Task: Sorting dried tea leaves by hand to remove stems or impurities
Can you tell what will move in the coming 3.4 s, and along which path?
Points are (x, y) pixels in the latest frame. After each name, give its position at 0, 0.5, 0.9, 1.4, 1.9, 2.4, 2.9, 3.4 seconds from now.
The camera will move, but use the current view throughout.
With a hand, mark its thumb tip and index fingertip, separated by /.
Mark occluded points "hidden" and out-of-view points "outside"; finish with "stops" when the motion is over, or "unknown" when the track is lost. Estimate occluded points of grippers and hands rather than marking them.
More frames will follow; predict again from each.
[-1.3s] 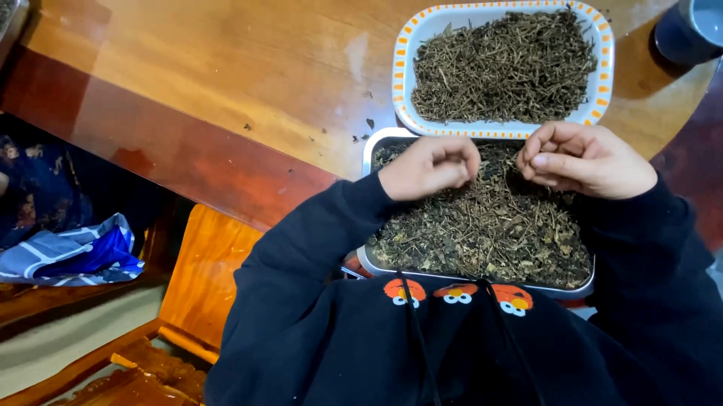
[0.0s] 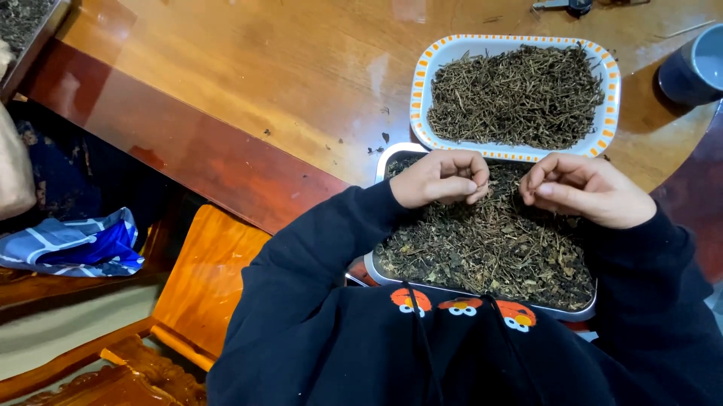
thin brown tea stem: hidden hidden hidden (515, 201) (553, 166) (553, 177) hidden hidden
left hand: (476, 188)/(474, 189) (473, 179)/(487, 183) (477, 185)/(477, 191) (486, 185)/(489, 193) (486, 216)/(479, 209) (478, 199)/(474, 203) (484, 182)/(487, 185) (474, 169)/(469, 179)
right hand: (544, 185)/(533, 186) (512, 217)/(499, 203) (499, 230)/(494, 224) (522, 205)/(518, 205) (557, 168)/(549, 169) (558, 169)/(548, 171) (581, 161)/(568, 152) (508, 197)/(509, 182)

